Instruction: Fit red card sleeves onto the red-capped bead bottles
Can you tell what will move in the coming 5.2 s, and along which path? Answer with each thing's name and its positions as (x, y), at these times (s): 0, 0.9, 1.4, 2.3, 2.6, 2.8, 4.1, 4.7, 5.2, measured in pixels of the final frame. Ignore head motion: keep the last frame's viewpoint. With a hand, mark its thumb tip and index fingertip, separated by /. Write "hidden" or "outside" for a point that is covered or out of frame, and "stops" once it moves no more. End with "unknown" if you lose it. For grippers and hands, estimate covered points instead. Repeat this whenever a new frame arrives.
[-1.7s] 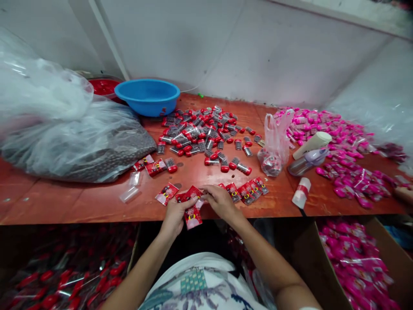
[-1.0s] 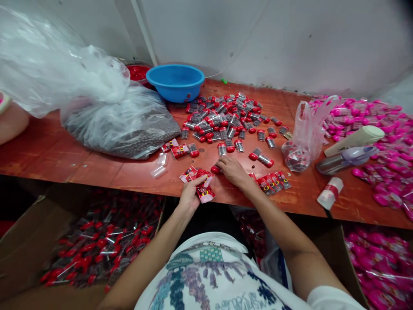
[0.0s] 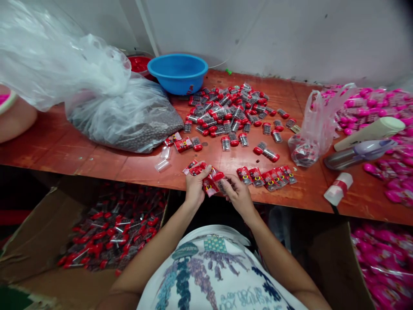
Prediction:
stack of red card sleeves: (205, 177) (209, 174) (212, 172) (215, 182) (214, 181) (212, 185) (211, 172) (197, 169) (196, 167)
red-capped bead bottle: (220, 180) (221, 178) (224, 178) (229, 178) (230, 178) (227, 177) (225, 171) hidden hidden
left hand: (212, 167)/(205, 163) (221, 176)/(212, 162) (224, 178)/(215, 165) (227, 178)/(220, 173) (226, 178)/(218, 170) (229, 183)/(222, 172) (219, 172)/(216, 168) (206, 166)/(202, 163) (202, 160)/(198, 159)
right hand: (224, 182)/(220, 177) (226, 184)/(225, 177) (228, 183)/(225, 178) (229, 184)/(229, 177) (228, 186)/(227, 175) (228, 187)/(230, 173) (223, 174)/(222, 169) (209, 164)/(203, 162) (215, 150)/(219, 145)

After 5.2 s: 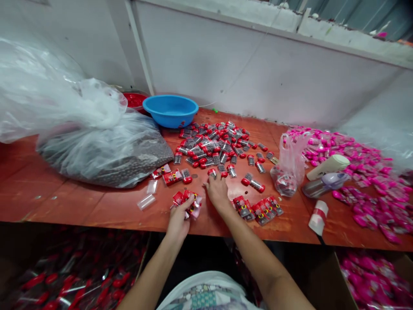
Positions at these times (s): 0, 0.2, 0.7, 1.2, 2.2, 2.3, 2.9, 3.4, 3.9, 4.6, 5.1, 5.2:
stack of red card sleeves: (189, 203) (191, 203) (189, 204) (191, 204) (200, 204) (200, 204) (198, 209) (204, 204) (206, 205) (205, 211) (195, 204) (194, 204)
red-capped bead bottle: (212, 174) (215, 177) (210, 205) (214, 207) (216, 214) (216, 214) (220, 205) (220, 210) (220, 210) (217, 212) hidden hidden
left hand: (196, 196)/(192, 195) (195, 195)/(192, 195) (194, 196)/(190, 196) (201, 199)/(197, 198) (213, 208)/(206, 206) (213, 207)/(205, 210) (209, 204)/(208, 200) (218, 210)/(211, 211) (219, 211)/(212, 212) (213, 208)/(210, 200) (203, 201)/(197, 198) (200, 199)/(196, 198)
right hand: (207, 182)/(210, 177) (212, 183)/(214, 177) (213, 212)/(211, 202) (217, 216)/(217, 204) (220, 223)/(217, 210) (220, 223)/(218, 210) (227, 216)/(226, 204) (225, 220)/(225, 209) (222, 220)/(223, 205) (218, 215)/(217, 206) (221, 184)/(217, 179) (225, 176)/(221, 170)

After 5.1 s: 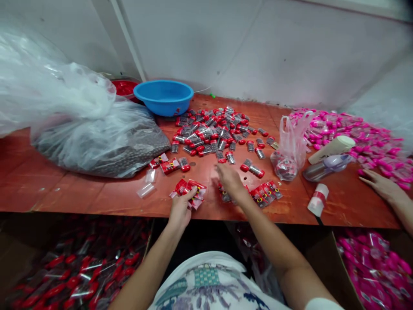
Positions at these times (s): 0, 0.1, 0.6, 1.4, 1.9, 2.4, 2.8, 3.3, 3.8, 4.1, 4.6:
red-capped bead bottle: (220, 157) (220, 157) (207, 175) (212, 191) (208, 195) (210, 195) (209, 198) stops
left hand: (199, 188)/(194, 185) (196, 186)/(192, 185) (187, 186)/(186, 185) (193, 188)/(191, 188) (194, 187)/(191, 187) (203, 192)/(195, 190) (203, 191)/(195, 189) (200, 191)/(194, 192) (201, 192)/(196, 193) (204, 195)/(199, 193) (208, 197)/(204, 193)
right hand: (217, 171)/(213, 166) (221, 163)/(218, 157) (208, 179)/(203, 170) (217, 191)/(222, 186) (212, 199)/(216, 193) (215, 201)/(214, 192) (214, 203)/(214, 192) (214, 203)/(213, 194) (215, 202)/(215, 193) (214, 203)/(215, 193) (212, 204)/(213, 194)

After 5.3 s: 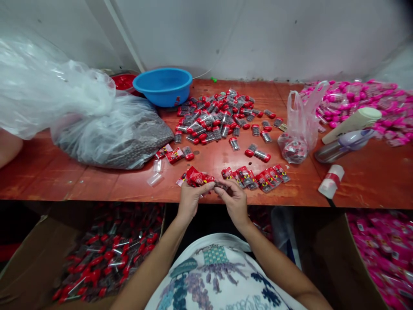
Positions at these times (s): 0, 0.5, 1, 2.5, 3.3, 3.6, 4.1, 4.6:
stack of red card sleeves: (196, 177) (196, 178) (210, 184) (187, 179) (186, 178) (189, 179) stops
red-capped bead bottle: (215, 183) (217, 184) (224, 186) hidden hidden hidden hidden hidden
red-capped bead bottle: (234, 144) (234, 144) (234, 144) (211, 160) (209, 175) (213, 175) (211, 177) (212, 179)
left hand: (213, 183)/(208, 176) (213, 183)/(209, 179) (221, 187)/(218, 183) (190, 169)/(189, 171) (192, 169)/(191, 173) (193, 169)/(193, 174) (194, 170)/(193, 174) (199, 173)/(195, 169)
right hand: (217, 189)/(219, 181) (218, 193)/(217, 178) (225, 189)/(226, 183) (217, 163)/(212, 158) (216, 183)/(214, 174) (221, 183)/(219, 173) (219, 185)/(217, 176) (219, 188)/(219, 176)

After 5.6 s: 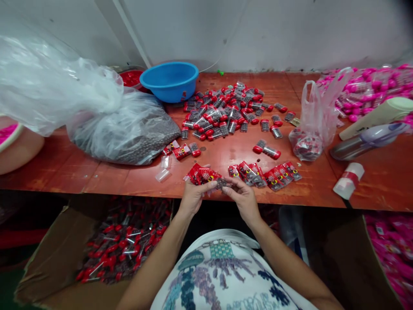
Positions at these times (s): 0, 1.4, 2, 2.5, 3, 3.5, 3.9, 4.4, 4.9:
stack of red card sleeves: (199, 175) (217, 179) (211, 181) (208, 182) (207, 182) (205, 180) (208, 177) (207, 177) (205, 173)
red-capped bead bottle: (219, 182) (229, 174) hidden hidden hidden hidden hidden hidden hidden
red-capped bead bottle: (272, 152) (272, 152) (270, 153) (281, 149) (232, 176) (224, 180) stops
left hand: (216, 182)/(209, 167) (225, 178)/(220, 172) (217, 176)/(213, 174) (211, 173)/(209, 172) (213, 174)/(210, 173) (216, 175)/(210, 174) (222, 180)/(216, 175) (222, 183)/(216, 176) (219, 179)/(213, 175)
right hand: (225, 189)/(224, 179) (229, 179)/(225, 169) (266, 151)/(275, 154) (280, 148)/(282, 141) (229, 181)/(229, 169) (224, 183)/(225, 174) (225, 186)/(227, 178) (225, 186)/(228, 186) (226, 191)/(226, 177)

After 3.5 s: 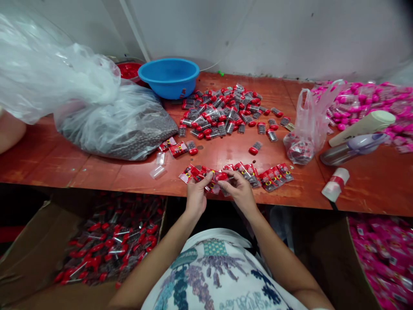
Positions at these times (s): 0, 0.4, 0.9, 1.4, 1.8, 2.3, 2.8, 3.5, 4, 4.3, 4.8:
stack of red card sleeves: (203, 177) (205, 175) (205, 175) (203, 170) (205, 176) (210, 178) (211, 174) (204, 174) (203, 175) (201, 172) (200, 177)
red-capped bead bottle: (221, 178) (222, 179) (221, 179) (223, 181) (225, 180) (235, 174) hidden hidden hidden hidden hidden
red-capped bead bottle: (255, 148) (255, 148) (255, 148) (255, 148) (255, 148) (255, 148) (255, 148) (233, 161) (222, 174) (224, 177) (221, 181)
left hand: (213, 173)/(208, 172) (219, 178)/(213, 173) (219, 181)/(214, 174) (217, 177)/(211, 173) (220, 181)/(216, 173) (220, 180)/(213, 168) (219, 173)/(214, 169) (207, 168)/(206, 167) (209, 170)/(206, 169) (208, 169)/(202, 167) (204, 169)/(200, 169)
right hand: (221, 182)/(222, 173) (222, 184)/(224, 177) (222, 184)/(225, 184) (223, 189)/(223, 176) (225, 188)/(225, 174) (234, 178)/(236, 169) (229, 170)/(222, 163) (236, 165)/(236, 159) (223, 179)/(223, 174) (225, 181)/(225, 176) (223, 186)/(225, 179)

